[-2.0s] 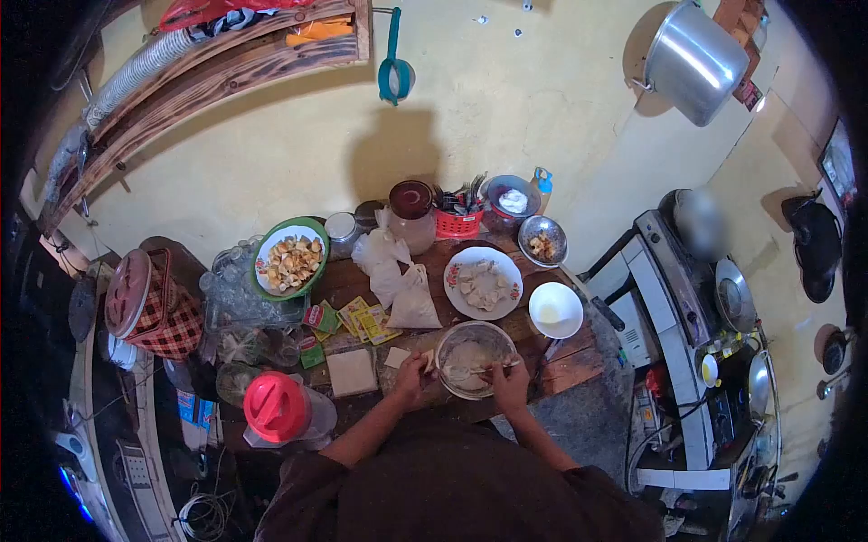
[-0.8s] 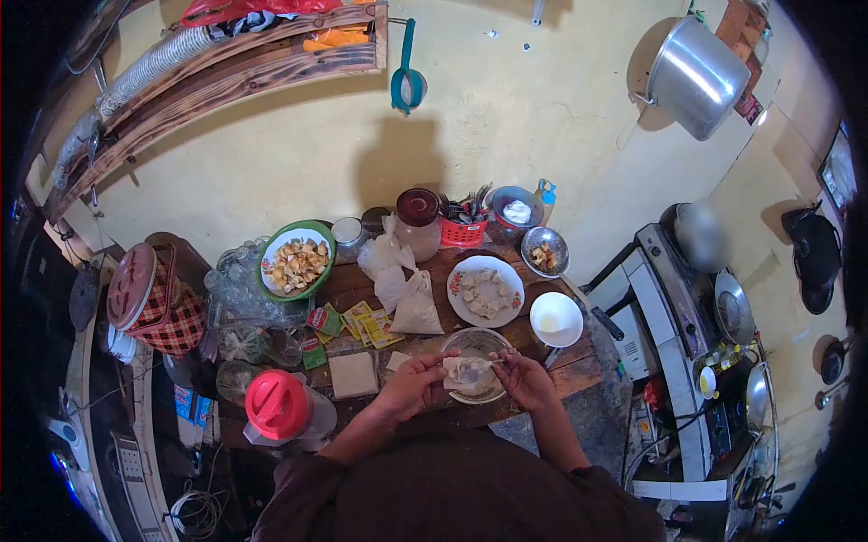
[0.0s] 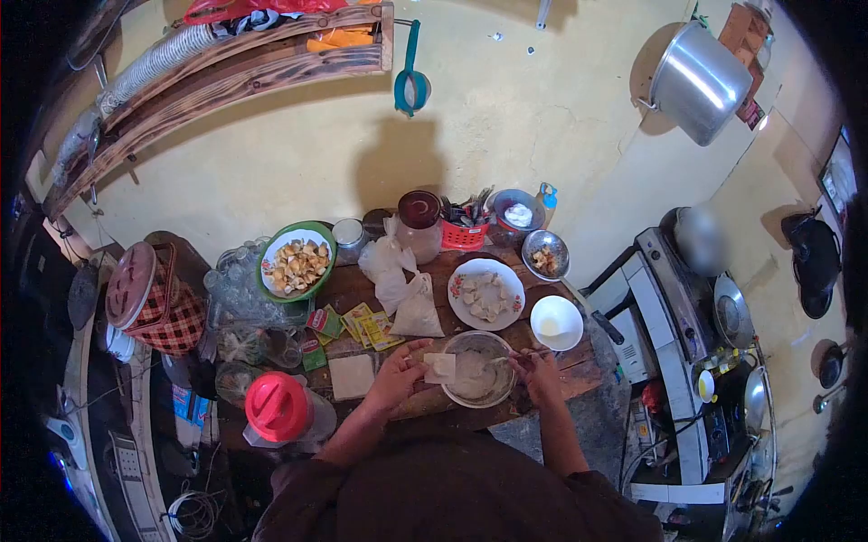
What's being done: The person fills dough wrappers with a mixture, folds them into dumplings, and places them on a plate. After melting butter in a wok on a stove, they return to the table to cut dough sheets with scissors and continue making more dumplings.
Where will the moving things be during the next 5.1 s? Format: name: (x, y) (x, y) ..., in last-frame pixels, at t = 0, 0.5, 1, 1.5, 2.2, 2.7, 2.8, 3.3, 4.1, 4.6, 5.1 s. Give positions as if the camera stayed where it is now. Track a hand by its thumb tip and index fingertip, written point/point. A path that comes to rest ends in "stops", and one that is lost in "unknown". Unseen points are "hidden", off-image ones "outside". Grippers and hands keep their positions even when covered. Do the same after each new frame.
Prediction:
metal spoon: (505, 359) (471, 386) (465, 397) stops
square dough wrapper: (439, 367) (433, 363) (456, 379) (465, 373) (464, 379) (465, 375) (465, 373) (463, 358) (497, 294) (500, 295) hidden
left hand: (426, 365)/(430, 343) (423, 366)/(422, 339) (441, 378)/(441, 348) (445, 385)/(447, 375) (457, 385)/(453, 380) (458, 377)/(447, 364) (458, 374)/(447, 361) (456, 362)/(449, 344) (406, 362)/(401, 346) (396, 365)/(391, 351) (405, 374)/(398, 358)
right hand: (530, 352)/(527, 346) (477, 391)/(472, 382) (473, 393)/(471, 382) (485, 381)/(484, 373) (472, 382)/(480, 374) (473, 377)/(487, 370) (472, 376)/(486, 369) (469, 361)/(483, 356) (497, 296)/(500, 294) (501, 299)/(502, 293) (477, 385)/(468, 384)

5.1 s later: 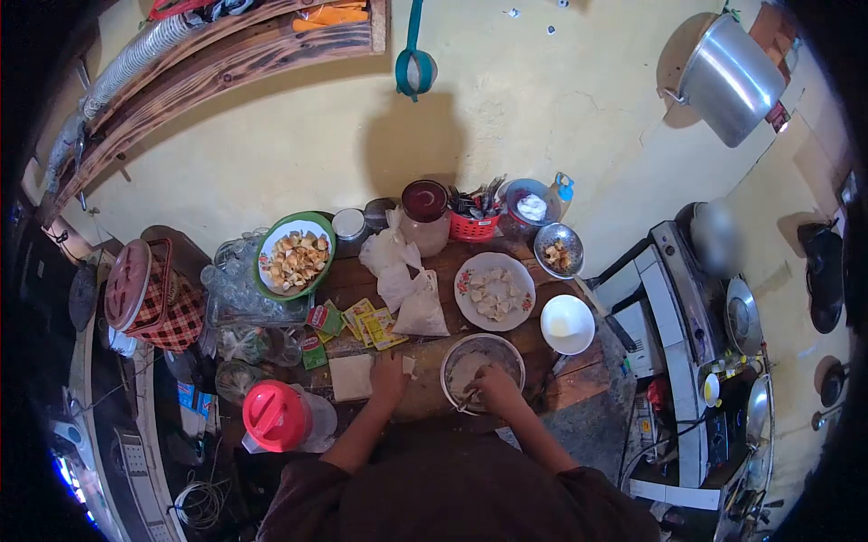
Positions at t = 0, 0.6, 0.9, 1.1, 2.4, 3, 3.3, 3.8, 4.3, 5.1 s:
metal spoon: (471, 396) (516, 358) (478, 379) (470, 387) (479, 390) (493, 364) (486, 374) (488, 379) (496, 372) (456, 406)
square dough wrapper: (408, 364) (420, 366) (443, 375) (443, 374) (435, 372) (447, 369) (461, 378) (463, 388) (442, 371) (449, 406)
left hand: (408, 377)/(400, 360) (416, 364)/(412, 361) (436, 374)/(444, 374) (435, 374)/(442, 374) (427, 371)/(434, 369) (430, 368)/(438, 361) (442, 379)/(452, 371) (442, 389)/(452, 377) (425, 374)/(431, 354) (440, 390)/(448, 370)
right hand: (481, 393)/(472, 391) (524, 365)/(523, 362) (488, 388)/(491, 385) (478, 398)/(482, 394) (486, 390)/(488, 395) (527, 373)/(526, 373) (514, 376)/(507, 375) (512, 379)/(504, 377) (527, 369)/(531, 368) (469, 412)/(467, 401)

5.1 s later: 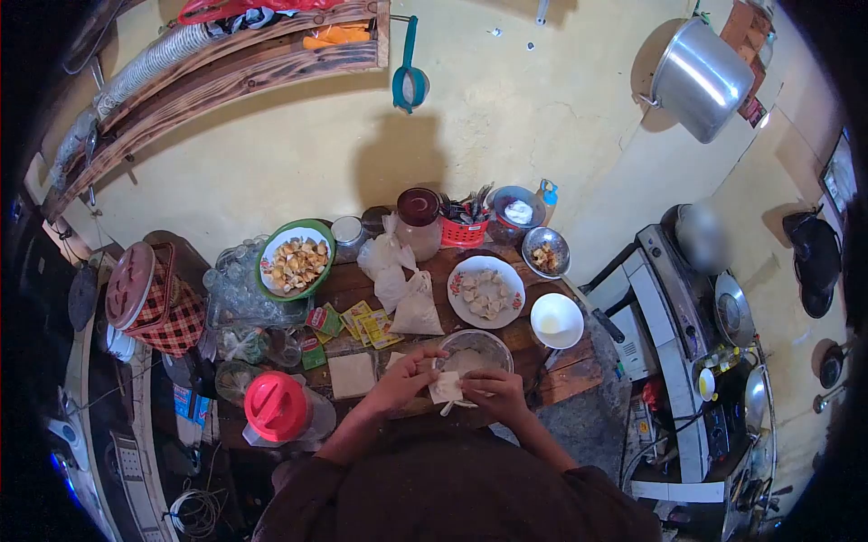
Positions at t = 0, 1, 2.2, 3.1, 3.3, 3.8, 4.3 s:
square dough wrapper: (446, 388) (454, 375) (457, 371) (493, 296) (500, 279) (499, 287) hidden
left hand: (437, 371)/(444, 354) (434, 383)/(441, 374) (452, 373)/(446, 355) (433, 349)/(424, 328) (414, 355)/(405, 335) (401, 370)/(394, 354) (405, 375)/(398, 361)
right hand: (466, 393)/(463, 382) (468, 386)/(471, 379) (462, 375)/(472, 362) (490, 299)/(495, 289) (500, 281)/(504, 275) (501, 290)/(503, 284) (517, 339)/(523, 336)

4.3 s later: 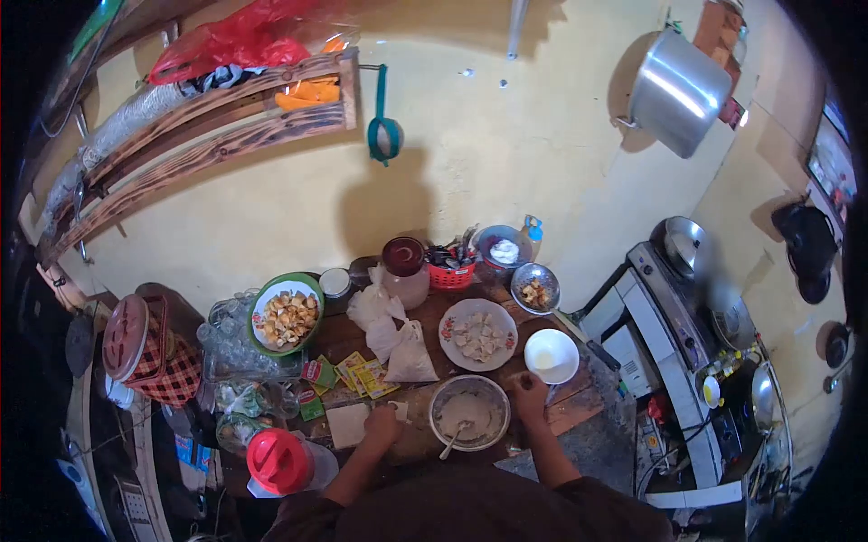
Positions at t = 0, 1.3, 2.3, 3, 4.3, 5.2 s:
metal spatula with wooden handle: hidden (761, 455) (761, 455) (761, 452) (775, 414) (783, 418)
batch of small frying dumplings: hidden (752, 406) (752, 406) (752, 406) (766, 397) (778, 402)
left hand: (403, 423)/(395, 410) (684, 483)/(682, 482) (641, 426)/(635, 419) (660, 444)/(651, 440) (659, 466)/(653, 470) (677, 467)/(669, 471)
right hand: (510, 381)/(517, 378) (675, 535)/(676, 537) (734, 481)/(733, 485) (754, 482)/(759, 481) (783, 425)/(779, 429) (785, 431)/(784, 429)

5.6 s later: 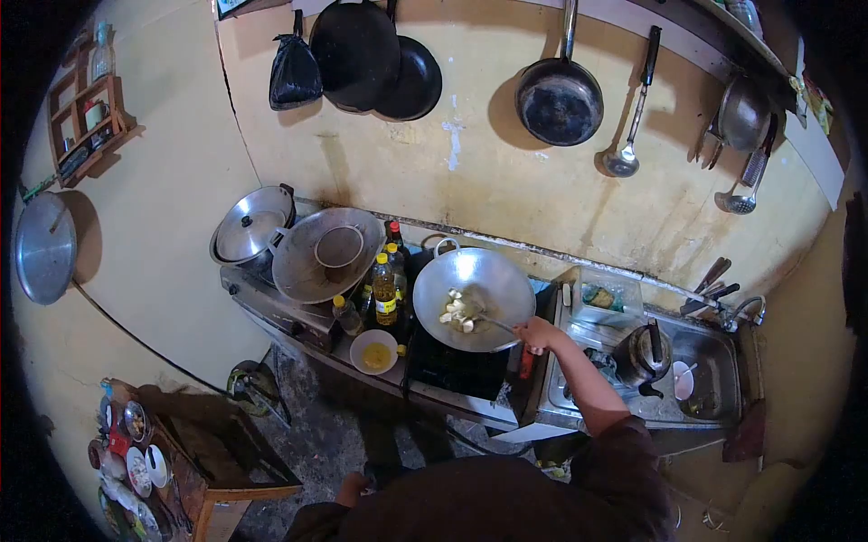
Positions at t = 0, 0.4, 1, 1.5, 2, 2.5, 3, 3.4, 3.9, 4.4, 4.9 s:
metal spatula with wooden handle: (494, 322) (482, 327) (519, 313) (488, 330) (485, 328) (496, 334) (500, 317) (505, 305) (522, 319) (550, 358) (553, 358)
left hand: (373, 481)/(371, 483) (374, 489)/(373, 487) (377, 484)/(375, 486) (376, 477)/(370, 485) (376, 480)/(372, 482) (377, 479)/(370, 483) (377, 475)/(373, 483) (374, 476)/(370, 482) (374, 483)/(371, 479) (371, 479)/(364, 480) (348, 490)/(346, 490)
right hand: (519, 331)/(515, 332) (513, 347)/(507, 338) (534, 340)/(535, 340) (513, 341)/(513, 347) (513, 356)/(510, 346) (522, 367)/(518, 351) (521, 350)/(518, 335) (529, 333)/(525, 328) (557, 358)/(554, 346) (590, 402)/(590, 389) (577, 420)/(594, 404)

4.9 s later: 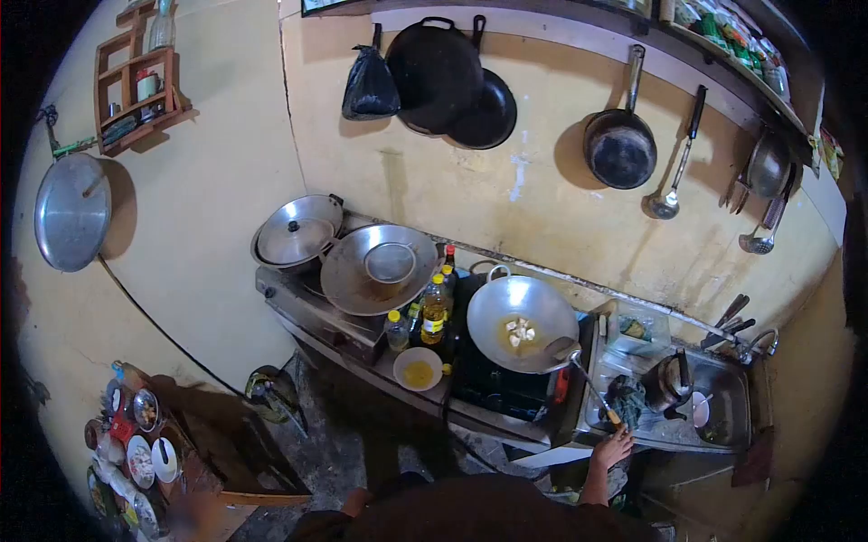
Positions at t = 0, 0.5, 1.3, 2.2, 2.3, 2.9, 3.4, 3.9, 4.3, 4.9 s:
long-handled metal strainer with fried pieces: (145, 409) (145, 409) (145, 409) (145, 409) (145, 409) (143, 413) (121, 404) (136, 460) stops
left hand: (375, 503)/(373, 503) (313, 495)/(308, 490) outside unknown
right hand: (610, 439)/(627, 425) (467, 529)/(478, 530) outside (214, 523)/(217, 519) (184, 513)/(188, 511) (161, 454)/(163, 442) (142, 460)/(145, 454) (166, 507)/(167, 498) (178, 515)/(179, 501) (165, 503)/(157, 485)

